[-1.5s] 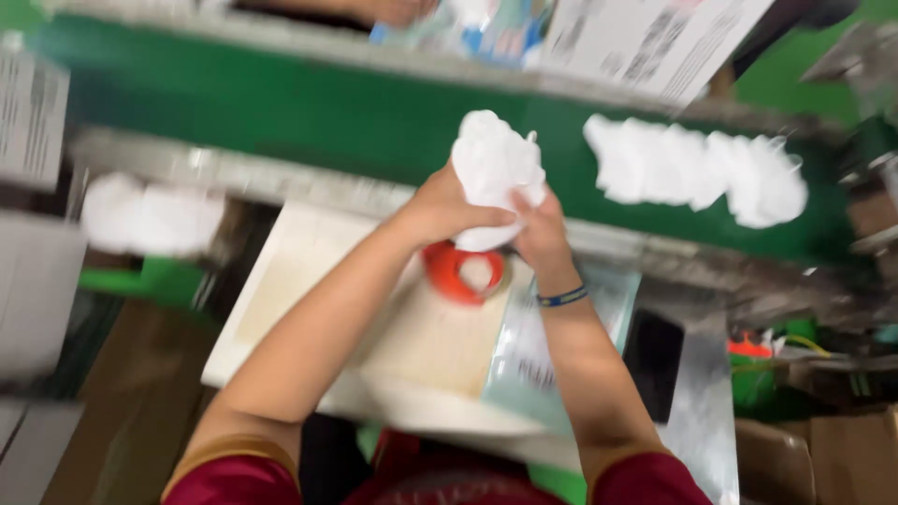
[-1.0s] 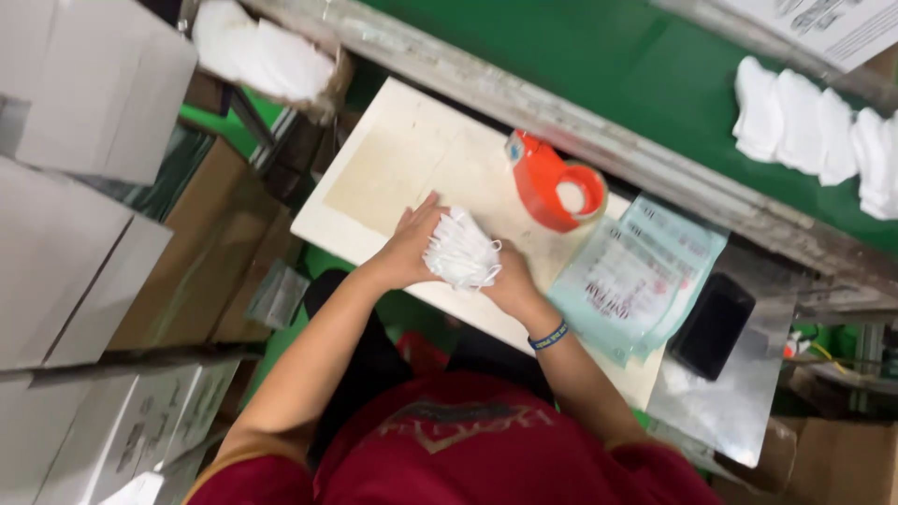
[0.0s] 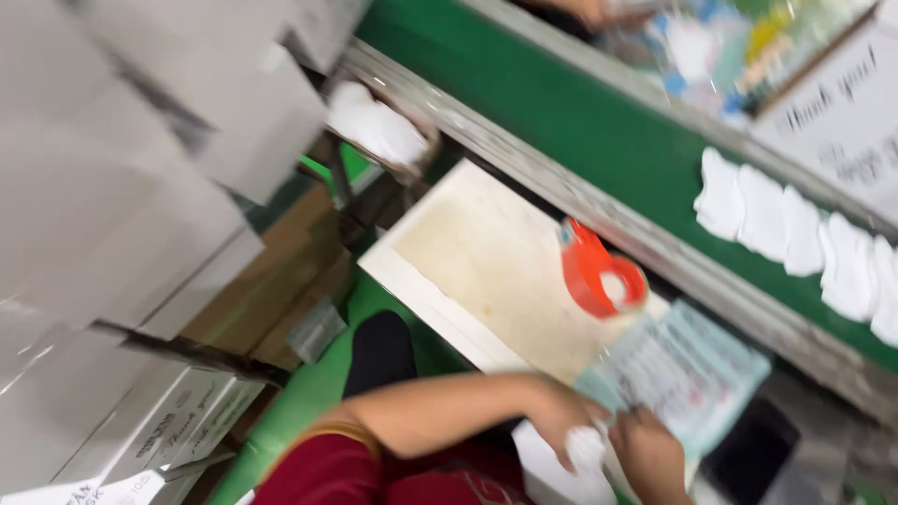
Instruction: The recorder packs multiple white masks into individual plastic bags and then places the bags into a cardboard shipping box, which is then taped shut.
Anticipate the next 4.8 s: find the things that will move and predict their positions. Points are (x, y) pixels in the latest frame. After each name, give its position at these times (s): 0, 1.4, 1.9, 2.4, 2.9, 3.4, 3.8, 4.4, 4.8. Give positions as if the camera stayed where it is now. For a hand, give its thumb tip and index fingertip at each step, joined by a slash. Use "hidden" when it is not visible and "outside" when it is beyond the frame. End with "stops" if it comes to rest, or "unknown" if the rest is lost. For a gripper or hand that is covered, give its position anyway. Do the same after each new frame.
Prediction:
stack of white masks: (564, 463) hidden hidden (481, 418) (499, 242) stops
teal and clear plastic mask bag: (659, 386) (491, 349) (496, 372) (502, 400) (503, 237) stops
stack of white masks: hidden hidden hidden hidden (773, 189) (744, 163) (739, 189) (575, 356) (581, 386)
left hand: (559, 474)/(589, 449) (520, 332)/(527, 313) (525, 336)/(531, 313) (502, 351)/(514, 344) (525, 263)/(534, 229) (717, 166)/(671, 148) (692, 223)/(696, 167) (562, 395)/(576, 304) (558, 397)/(579, 351)

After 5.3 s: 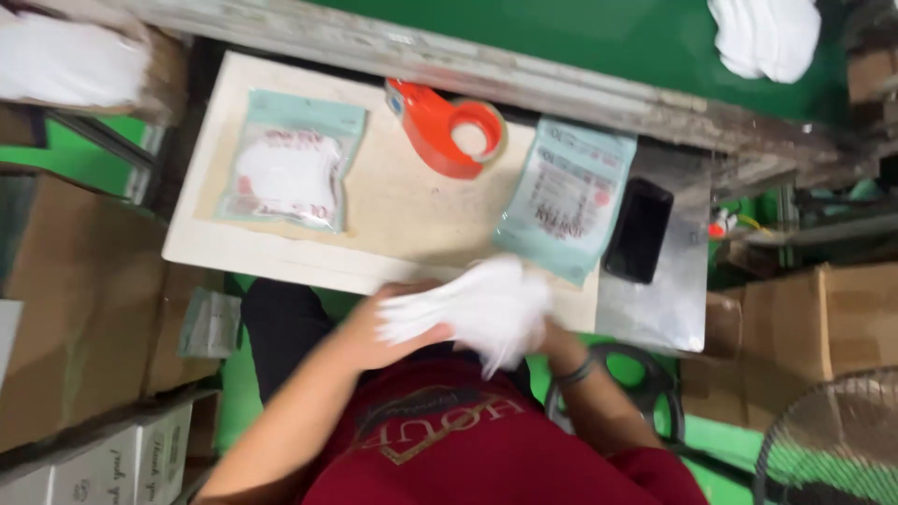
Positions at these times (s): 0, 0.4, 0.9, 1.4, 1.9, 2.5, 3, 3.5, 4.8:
stack of white masks: (470, 311) (517, 327) (528, 304) (472, 259) (459, 294) (463, 340) (439, 322) (295, 153) outside
teal and clear plastic mask bag: (564, 203) (563, 209) (567, 208) (554, 246) (481, 286) (459, 327) (435, 312) (301, 137) outside
left hand: (433, 337)/(436, 291) (506, 326)/(523, 265) (497, 313)/(514, 287) (479, 266)/(482, 247) (449, 321)/(469, 309) (415, 323)/(398, 297) (391, 322)/(382, 313) (288, 159)/(193, 124) outside
right hand: (504, 271)/(500, 252) (546, 268)/(543, 256) (561, 251)/(547, 240) (474, 277)/(483, 232) (455, 329)/(441, 281) (452, 306)/(445, 297) (446, 299)/(436, 291) (340, 124)/(354, 112) (306, 445)/(269, 439)

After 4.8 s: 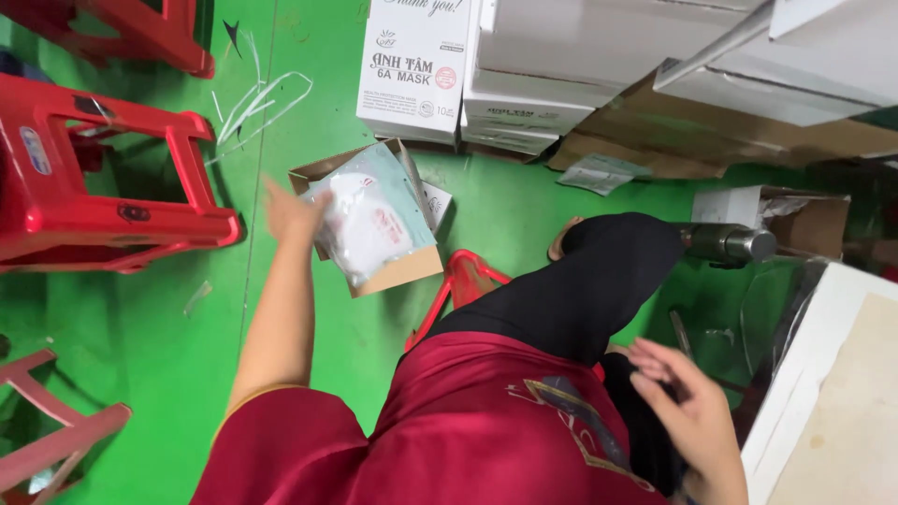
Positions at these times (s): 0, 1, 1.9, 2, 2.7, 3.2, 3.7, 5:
stack of white masks: (365, 222) (370, 202) (415, 216) (420, 217) outside outside hidden hidden
teal and clear plastic mask bag: (370, 215) (377, 199) (422, 219) (427, 222) outside outside outside hidden
white printed cardboard box: (369, 222) (369, 222) (397, 215) (394, 211) outside outside outside outside
left hand: (331, 195)/(290, 175) (356, 206)/(335, 174) (295, 225)/(308, 209) (278, 228)/(291, 208) outside outside outside outside
right hand: (636, 382)/(639, 340) (612, 349)/(612, 320) (496, 238)/(507, 229) (501, 249)/(496, 251) outside outside outside outside

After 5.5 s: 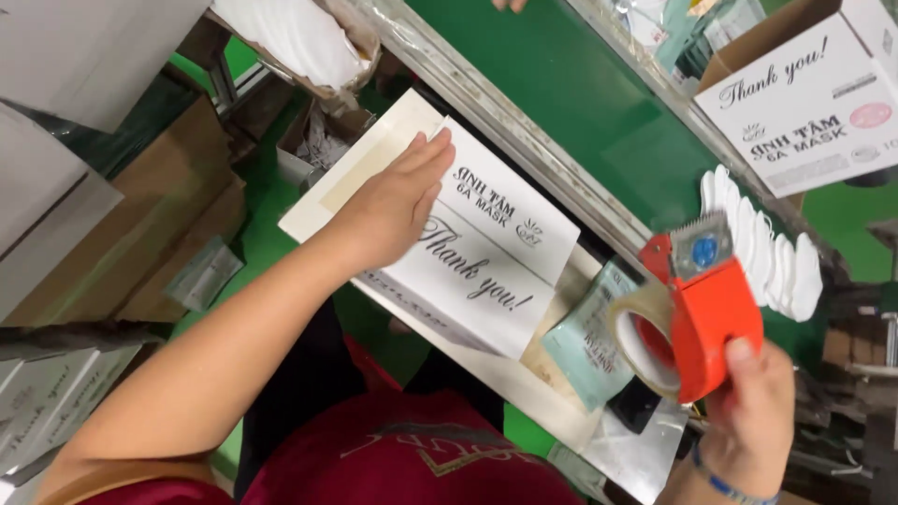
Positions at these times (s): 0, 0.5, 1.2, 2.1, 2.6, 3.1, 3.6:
white printed cardboard box: (470, 245) (458, 265) (449, 253) (466, 253) (489, 238) (494, 247) (472, 245)
orange tape dispenser: (695, 311) (585, 248) (568, 260) (581, 279) (566, 342) (547, 259) (533, 265)
left hand: (434, 189)/(452, 154) (478, 144)/(476, 148) (408, 129)/(406, 148) (474, 224)/(470, 140) (456, 221)/(461, 139) (452, 223)/(457, 142) (424, 234)/(419, 160)
right hand: (726, 336)/(693, 312) (612, 258)/(590, 251) (591, 257)/(580, 270) (604, 275)/(606, 288) (597, 331)/(584, 340) (538, 280)/(568, 277) (503, 284)/(540, 231)

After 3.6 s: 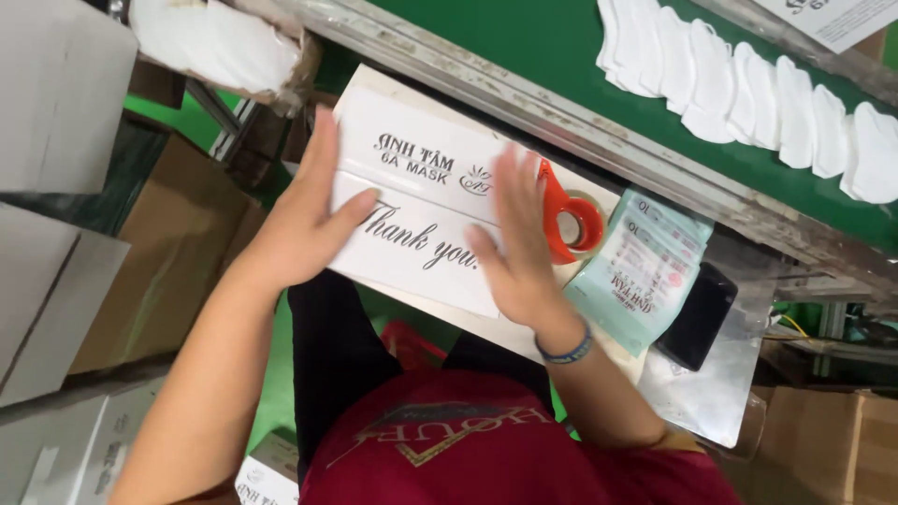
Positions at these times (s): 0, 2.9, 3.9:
white printed cardboard box: (418, 201) outside outside
left hand: (370, 202)/(352, 127) outside outside

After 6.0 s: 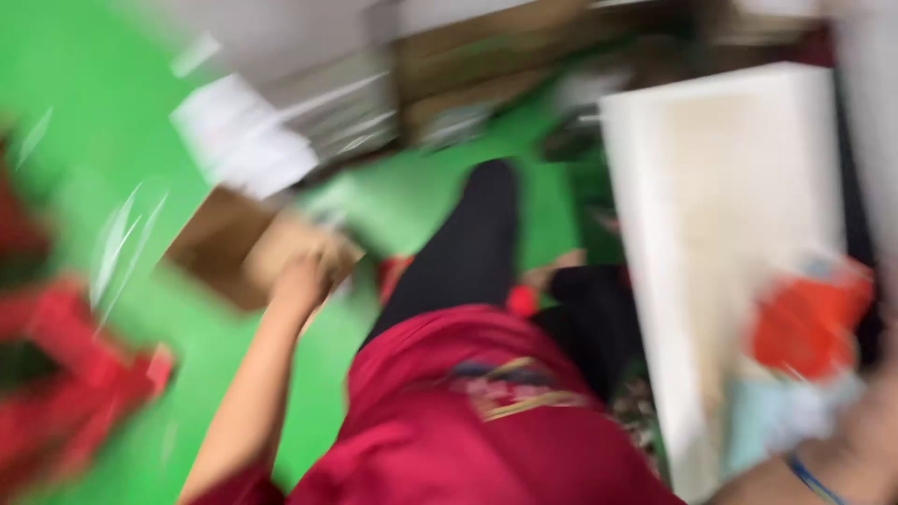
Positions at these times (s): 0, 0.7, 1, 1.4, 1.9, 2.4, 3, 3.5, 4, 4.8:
orange tape dispenser: (807, 323) (807, 323) (807, 323) (807, 323) (843, 360) (847, 374) stops
stack of white masks: hidden outside outside outside (835, 259) (786, 302) (706, 315) (733, 442) (687, 490) (780, 468)
teal and clear plastic mask bag: (786, 418) (786, 418) (786, 418) (786, 418) (786, 418) (786, 418) (786, 418) (786, 418) (777, 468) outside
left hand: (337, 278)/(321, 264) outside outside outside (789, 268)/(822, 218) (731, 299)/(796, 258) (688, 295)/(727, 285) (717, 375)/(742, 372) (672, 483)/(715, 477) (760, 459)/(783, 447)

